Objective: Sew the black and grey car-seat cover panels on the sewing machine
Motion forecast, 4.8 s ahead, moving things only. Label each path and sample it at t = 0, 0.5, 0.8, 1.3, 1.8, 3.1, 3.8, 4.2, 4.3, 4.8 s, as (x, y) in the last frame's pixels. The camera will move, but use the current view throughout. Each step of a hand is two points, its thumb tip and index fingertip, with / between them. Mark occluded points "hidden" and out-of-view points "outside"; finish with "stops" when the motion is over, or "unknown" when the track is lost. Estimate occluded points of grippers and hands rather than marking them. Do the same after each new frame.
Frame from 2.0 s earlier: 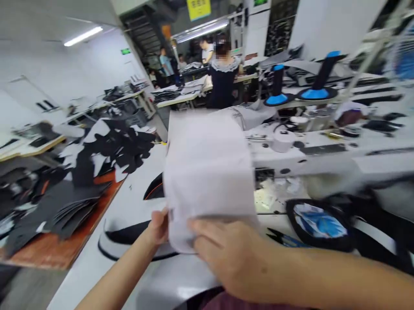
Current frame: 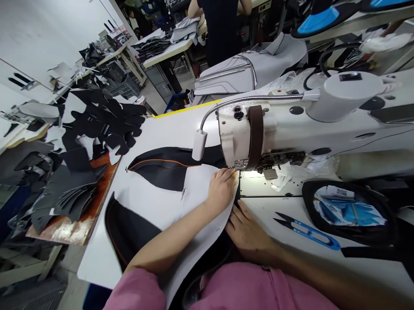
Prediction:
black and grey seat cover with orange piping: (181, 209) (183, 207) (182, 207) (183, 204) (184, 200) (199, 195) (200, 194) (201, 192) stops
small blue and white label: hidden hidden hidden hidden hidden (335, 201) (366, 199) (361, 217) (267, 200) (241, 183)
left hand: (236, 181)/(239, 174) (238, 178)/(240, 177) (245, 191)/(239, 181) (234, 192)/(240, 178) (234, 197)/(240, 185) (241, 185)/(239, 185) (239, 186)/(239, 185) (239, 186)/(239, 185) (238, 187)/(237, 179) (232, 191)/(241, 180)
right hand: (231, 230)/(221, 216) (233, 226)/(222, 214) (235, 227)/(223, 216) (234, 227)/(222, 214) (239, 224)/(228, 214) (356, 204)/(346, 197) (382, 209)/(391, 216) (378, 219)/(371, 214) (289, 206)/(277, 203) (251, 192)/(240, 188)

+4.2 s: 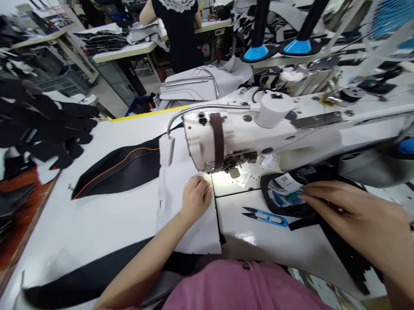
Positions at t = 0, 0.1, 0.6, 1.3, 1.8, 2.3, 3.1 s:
black and grey seat cover with orange piping: (173, 200) (172, 200) (171, 199) (172, 196) (175, 196) (176, 177) (176, 197)
small blue and white label: (294, 197) (234, 196) (212, 185) hidden hidden hidden hidden
short black strap: hidden hidden hidden hidden hidden (351, 194) (227, 198)
left hand: (210, 187)/(210, 186) (209, 189)/(208, 181) (204, 194)/(212, 182) (207, 190)/(211, 179) (210, 187)/(213, 182) (213, 190)/(213, 178) (224, 193)/(228, 206)
right hand: (303, 196)/(299, 193) (251, 198)/(242, 197) (221, 191)/(211, 189) (217, 205)/(209, 201) (226, 205)/(216, 203) (358, 187)/(356, 195) (237, 218)/(236, 223)

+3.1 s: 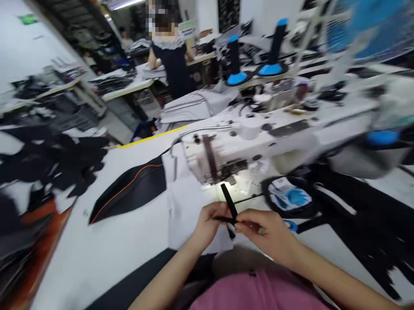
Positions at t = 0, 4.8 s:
right hand: (240, 225)/(240, 230) (369, 146)/(404, 129)

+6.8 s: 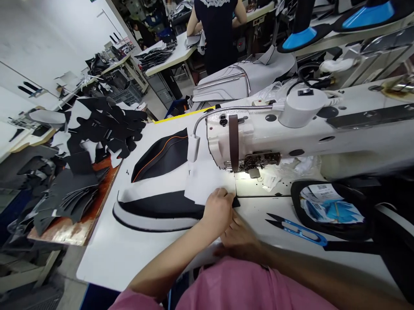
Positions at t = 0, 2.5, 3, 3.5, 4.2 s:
black and grey seat cover with orange piping: (191, 185) hidden hidden hidden (156, 212)
small black and grey fabric piece: hidden (99, 162) (60, 153) outside (191, 180)
left hand: (228, 202)/(234, 197) (113, 163)/(111, 165) unknown

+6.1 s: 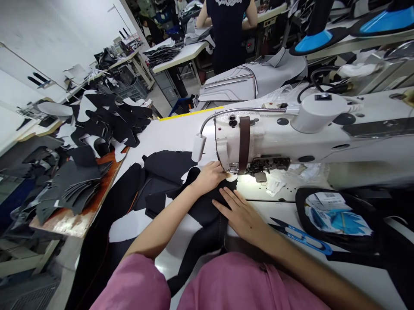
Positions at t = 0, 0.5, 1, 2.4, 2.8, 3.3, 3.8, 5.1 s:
black and grey seat cover with orange piping: (162, 198) (160, 195) (162, 193) (162, 192) (154, 191) (154, 191) (154, 193) (163, 196)
small black and grey fabric piece: (197, 172) (196, 169) (205, 187) (204, 187) (204, 187) (204, 187) (207, 185) (207, 179)
small white tag: hidden hidden hidden (257, 192) (231, 203) (225, 202) hidden hidden
left hand: (225, 175)/(229, 176) (227, 182)/(228, 181) (234, 186)/(234, 188) (263, 193)/(257, 193) (232, 205)/(229, 205) (224, 199)/(224, 201) (230, 190)/(233, 192) (218, 189)/(227, 183)
right hand: (232, 213)/(214, 200) (234, 219)/(224, 208) (236, 215)/(225, 206) (241, 228)/(230, 220) (235, 205)/(233, 209) (241, 196)/(238, 190) (241, 180)/(240, 179) (242, 217)/(228, 212)

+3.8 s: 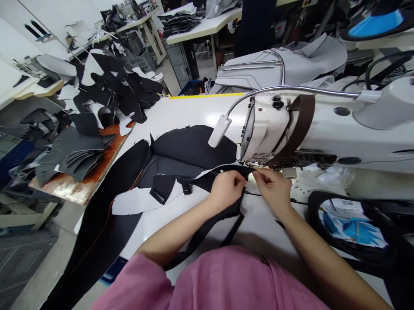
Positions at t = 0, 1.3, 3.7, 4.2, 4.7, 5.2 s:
black and grey seat cover with orange piping: (162, 172) (170, 177) (198, 121) (195, 123) (192, 126) (178, 166)
left hand: (242, 181)/(245, 183) (230, 178)/(239, 174) unknown
right hand: (256, 172)/(253, 171) (252, 209)/(236, 203) (244, 182)/(251, 184) unknown

